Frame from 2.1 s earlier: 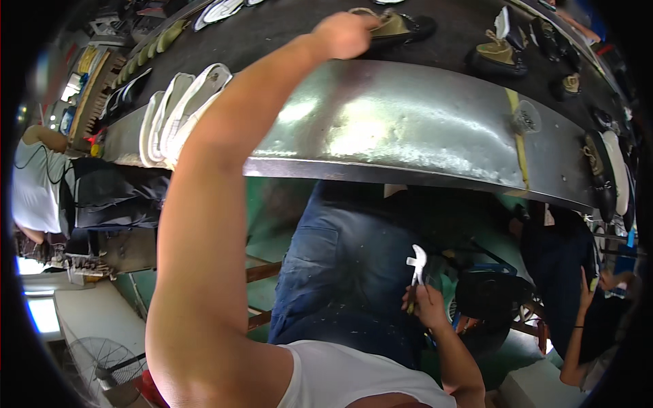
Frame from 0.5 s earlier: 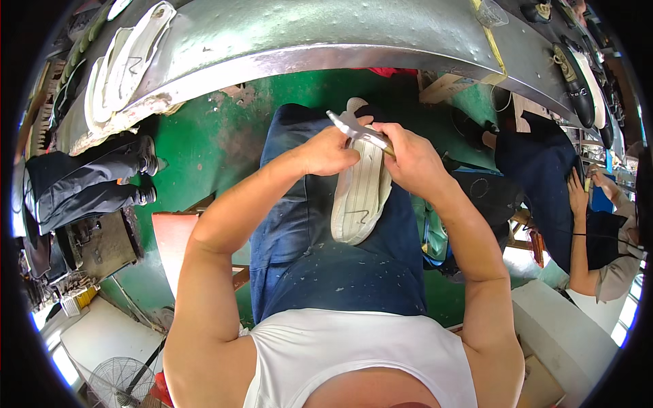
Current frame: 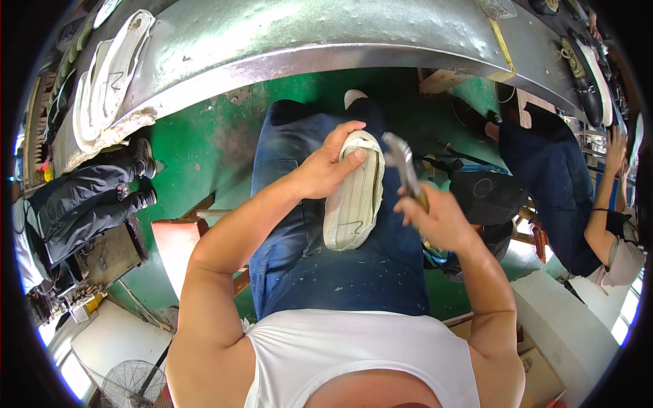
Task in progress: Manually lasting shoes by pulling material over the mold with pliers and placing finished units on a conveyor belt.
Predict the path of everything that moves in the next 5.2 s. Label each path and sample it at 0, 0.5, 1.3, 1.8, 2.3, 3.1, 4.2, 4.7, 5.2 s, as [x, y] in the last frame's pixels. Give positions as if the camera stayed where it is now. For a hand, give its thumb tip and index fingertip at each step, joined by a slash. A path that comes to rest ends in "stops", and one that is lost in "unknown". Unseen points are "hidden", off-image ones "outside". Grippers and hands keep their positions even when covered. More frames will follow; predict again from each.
metal lasting pliers: [406, 173] [381, 191] [401, 187] [367, 207] [364, 220] [371, 190] [383, 180] [415, 193] [373, 217]
cream loafer on last: [353, 192] [347, 208] [351, 198] [343, 197] [350, 197] [350, 185] [349, 187] [346, 188] [345, 196]
left hand: [361, 155]/[361, 129] [348, 170]/[351, 139] [360, 157]/[363, 139] [328, 214]/[338, 176] [333, 221]/[335, 188] [333, 197]/[328, 172] [345, 224]/[324, 183] [363, 177]/[363, 102] [321, 208]/[322, 204]
right hand: [404, 196]/[406, 192] [379, 224]/[373, 215] [398, 213]/[402, 215] [375, 227]/[382, 222] [391, 231]/[392, 220] [388, 208]/[389, 187] [387, 203]/[395, 195] [403, 220]/[403, 204] [390, 242]/[384, 215]

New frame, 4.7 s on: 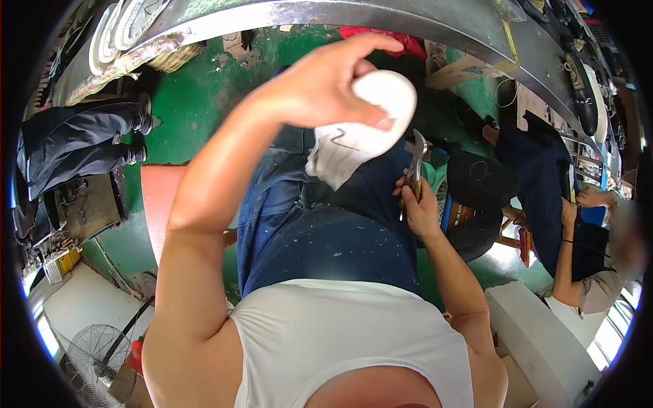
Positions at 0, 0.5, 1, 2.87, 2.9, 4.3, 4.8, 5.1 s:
metal lasting pliers: [417, 163] [377, 173] [367, 170] [368, 125] [369, 127] [392, 149] [394, 151] [389, 149]
cream loafer on last: [362, 128] [352, 149] [350, 151] [355, 144] [356, 146] outside outside outside
cream loafer on last: [141, 19] [141, 19] [141, 19] [141, 19] [141, 19] [141, 19] [141, 19] [156, 1]
left hand: [381, 118]/[390, 55] [327, 156]/[328, 155] [337, 147]/[340, 132] [355, 156]/[333, 122] [355, 157]/[331, 124] outside outside outside
right hand: [403, 187]/[403, 173] [392, 199]/[389, 173] [376, 193]/[382, 187] [377, 143]/[387, 148] [377, 146]/[388, 150] [402, 161]/[385, 176] [405, 156]/[387, 173] [396, 157]/[382, 170]

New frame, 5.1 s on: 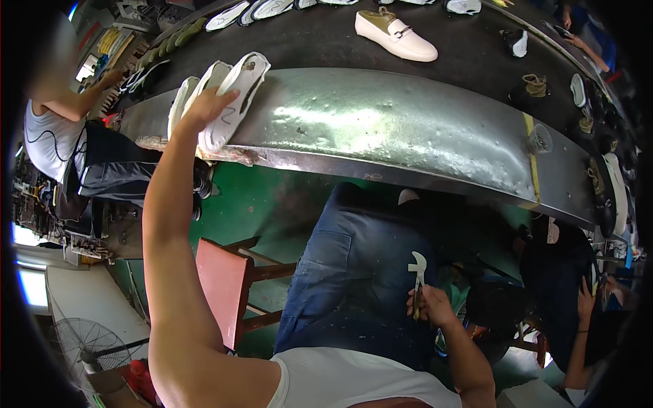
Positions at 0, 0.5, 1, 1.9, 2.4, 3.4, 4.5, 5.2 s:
metal lasting pliers: [419, 277] [430, 230] [432, 238] [456, 272] [414, 296] [394, 293] [411, 272] [392, 280]
cream loafer on last: [234, 102] [411, 291] [400, 304] [399, 286] [394, 283] [380, 281] [356, 285] [361, 287]
left hand: [241, 95]/[231, 97] [389, 317]/[385, 277] [380, 299]/[375, 288] [403, 251]/[398, 267] [400, 244]/[398, 257] [407, 246]/[403, 224] [352, 260]/[360, 237] [364, 261]/[371, 240]
right hand: [424, 286]/[411, 294] [424, 252]/[430, 250] [418, 271]/[424, 257] [444, 294]/[448, 292] [412, 315]/[414, 313] [396, 313]/[402, 305] [400, 293]/[400, 285] [386, 301]/[387, 296]

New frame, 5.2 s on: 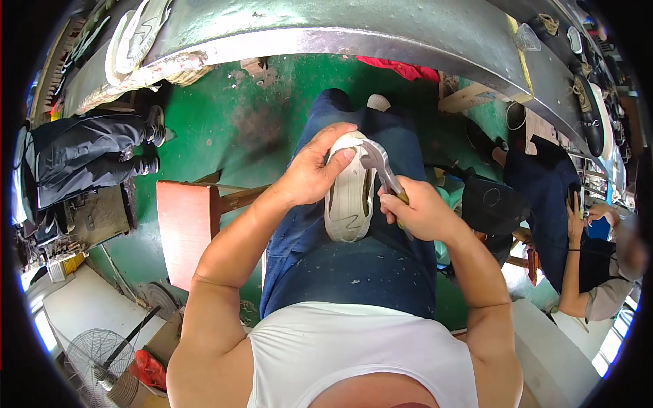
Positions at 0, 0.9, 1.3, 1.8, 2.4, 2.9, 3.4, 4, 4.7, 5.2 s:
metal lasting pliers: [386, 174] [409, 162] [403, 213] [386, 208] [408, 190] [405, 170] [441, 188] [406, 203] [406, 184] [402, 185]
cream loafer on last: [349, 189] [364, 181] [391, 184] [378, 183] [387, 181] [385, 176] [384, 154] [385, 185] [380, 182] [382, 176]
left hand: [350, 153]/[355, 129] [346, 185]/[343, 156] [357, 212]/[374, 166] [352, 169]/[364, 169] [374, 188]/[383, 161] [368, 204]/[370, 163] [385, 166]/[385, 112] [368, 195]/[364, 193] [377, 190]/[362, 152] [377, 183]/[368, 148]
right hand: [383, 200]/[382, 196] [400, 194]/[403, 185] [414, 238]/[413, 213] [400, 230]/[403, 217] [414, 208]/[422, 199] [408, 186]/[419, 183] [430, 209]/[429, 200] [416, 229]/[418, 221] [427, 204]/[427, 181] [400, 205]/[399, 204]

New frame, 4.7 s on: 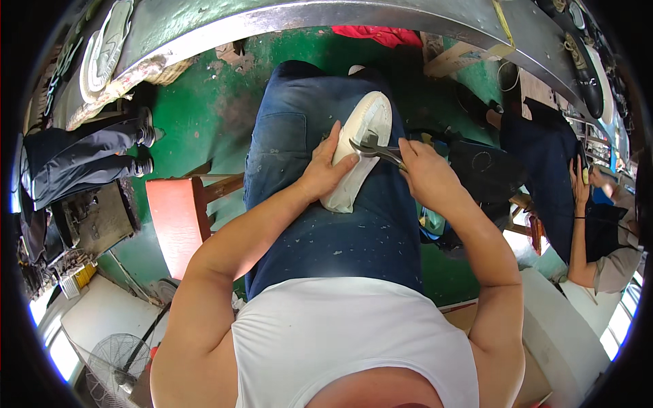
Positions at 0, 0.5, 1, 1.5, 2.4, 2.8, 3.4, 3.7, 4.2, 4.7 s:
metal lasting pliers: [380, 152] [376, 154] [383, 153] [373, 125] [428, 74] [449, 12] [446, 23] [451, 24] [454, 6] [396, 123]
cream loafer on last: [356, 153] [355, 147] [357, 149] [359, 149] outside outside outside stops
pair of black shoes with white undersides: hidden hidden hidden hidden hidden hidden hidden outside outside [156, 17]
left hand: [352, 162]/[334, 124] [349, 155]/[337, 120] [351, 153]/[359, 122] [354, 163]/[350, 129] outside outside outside outside [150, 17]/[139, 32] [111, 40]/[104, 59]
right hand: [404, 172]/[402, 147] [374, 176]/[375, 174] [385, 178]/[377, 180] [378, 140]/[390, 150] [433, 96]/[449, 74] [451, 21]/[467, 5] [453, 30]/[467, 16] [453, 33]/[470, 17] [457, 17]/[469, 5] [392, 143]/[395, 142]

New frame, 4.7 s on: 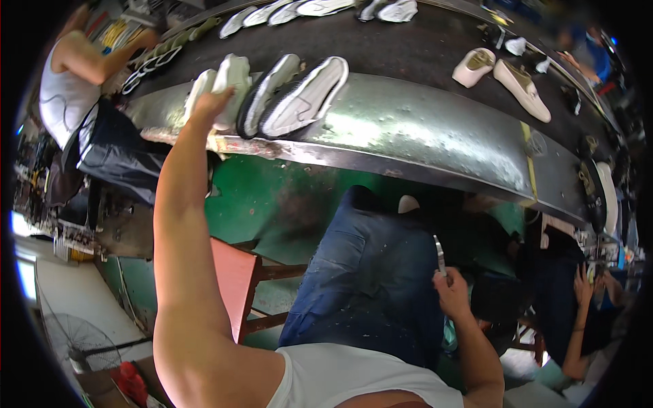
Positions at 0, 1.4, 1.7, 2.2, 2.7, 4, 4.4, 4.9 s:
metal lasting pliers: [441, 259] [418, 277] [412, 276] [411, 276] [430, 266] [426, 286] [426, 268] [444, 276]
cream loafer on last: [231, 90] [389, 279] [385, 280] [387, 278] [395, 275] [408, 273] [402, 274] [399, 273]
left hand: [227, 90]/[212, 102] [397, 255]/[404, 232] [391, 253]/[398, 233] [393, 254]/[403, 238] [400, 258]/[406, 241] [396, 284]/[407, 264] [390, 286]/[393, 262] [394, 280]/[383, 256]
right hand: [435, 274]/[437, 273] [416, 306]/[406, 295] [411, 300]/[405, 298] [418, 295]/[423, 288] [425, 283]/[428, 286] [428, 306]/[433, 302] [428, 284]/[431, 288] [436, 285]/[421, 282]

